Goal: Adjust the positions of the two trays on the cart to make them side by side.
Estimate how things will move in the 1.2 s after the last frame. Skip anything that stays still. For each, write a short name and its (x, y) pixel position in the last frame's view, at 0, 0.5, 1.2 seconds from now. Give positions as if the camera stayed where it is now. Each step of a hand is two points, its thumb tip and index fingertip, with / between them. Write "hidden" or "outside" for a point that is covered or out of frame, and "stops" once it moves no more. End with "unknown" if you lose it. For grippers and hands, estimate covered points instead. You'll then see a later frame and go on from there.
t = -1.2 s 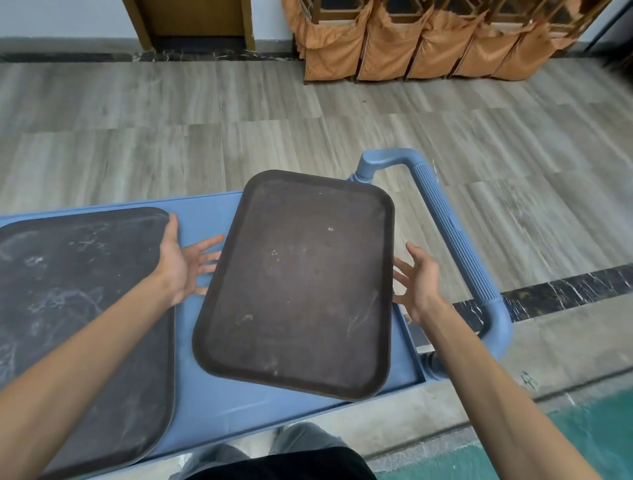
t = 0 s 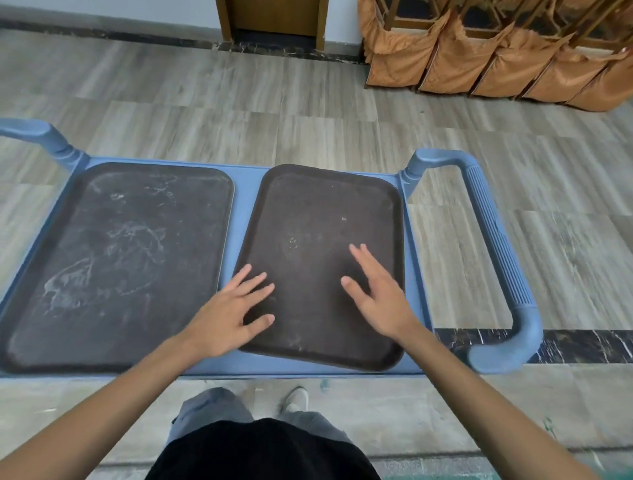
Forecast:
dark brown serving tray: (324, 262) (318, 265) (316, 274)
left hand: (273, 315)/(272, 280) (266, 381)/(275, 345) (247, 396)/(281, 368)
right hand: (345, 279)/(353, 245) (285, 378)/(286, 344) (302, 384)/(297, 366)

